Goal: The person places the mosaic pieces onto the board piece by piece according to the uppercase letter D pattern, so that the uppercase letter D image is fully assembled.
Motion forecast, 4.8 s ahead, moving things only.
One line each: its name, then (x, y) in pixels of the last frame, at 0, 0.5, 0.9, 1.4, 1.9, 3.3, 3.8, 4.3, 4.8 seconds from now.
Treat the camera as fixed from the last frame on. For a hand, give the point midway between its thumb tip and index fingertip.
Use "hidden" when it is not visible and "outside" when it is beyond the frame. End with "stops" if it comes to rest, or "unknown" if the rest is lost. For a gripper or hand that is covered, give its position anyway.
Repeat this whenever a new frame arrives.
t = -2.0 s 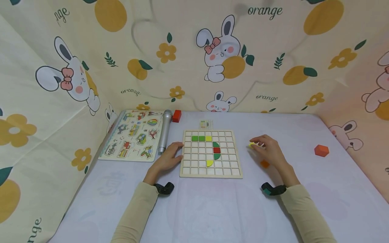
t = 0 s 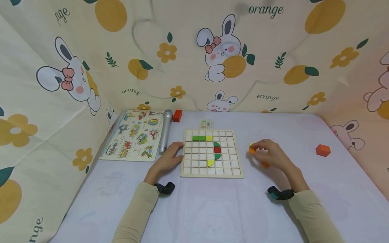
orange square tile: (252, 151) (216, 158) (205, 163) stops
orange square tile: (266, 165) (266, 165) (266, 165) (266, 165) (266, 165) (267, 163) (250, 154) (211, 158) (198, 162)
right hand: (256, 151) (220, 159) (209, 164) (207, 166) (222, 156) (270, 163) (253, 156) (216, 159) (203, 164)

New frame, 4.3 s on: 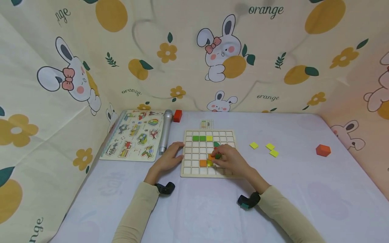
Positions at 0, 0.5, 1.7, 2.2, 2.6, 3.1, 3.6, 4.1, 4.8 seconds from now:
orange square tile: (211, 158) (198, 162) stops
yellow square tile: (254, 145) (254, 145) (254, 145) (254, 145) (254, 145) (253, 145) (240, 143) (205, 152) (195, 156)
right hand: (216, 159) (203, 164) (199, 164) (223, 150) (251, 143) (257, 145) (243, 143) (209, 152) (200, 157)

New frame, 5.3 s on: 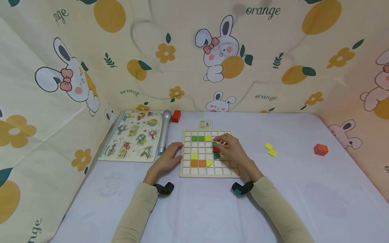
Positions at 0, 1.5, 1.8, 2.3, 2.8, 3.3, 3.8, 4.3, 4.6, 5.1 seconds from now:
yellow square tile: (269, 146) (265, 143) (247, 138) (207, 142) (195, 150) stops
right hand: (218, 143) (267, 142) (249, 139) (210, 142) (197, 150) (198, 150) (217, 142) (253, 139) (268, 143) (273, 153)

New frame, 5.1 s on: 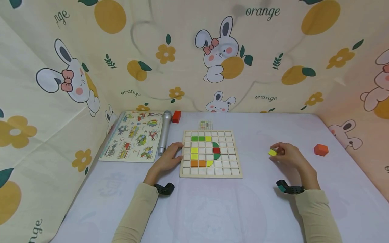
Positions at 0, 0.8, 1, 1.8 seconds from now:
yellow square tile: (272, 153) (240, 142) (223, 140) hidden
right hand: (273, 153) (243, 142) (227, 140) unknown

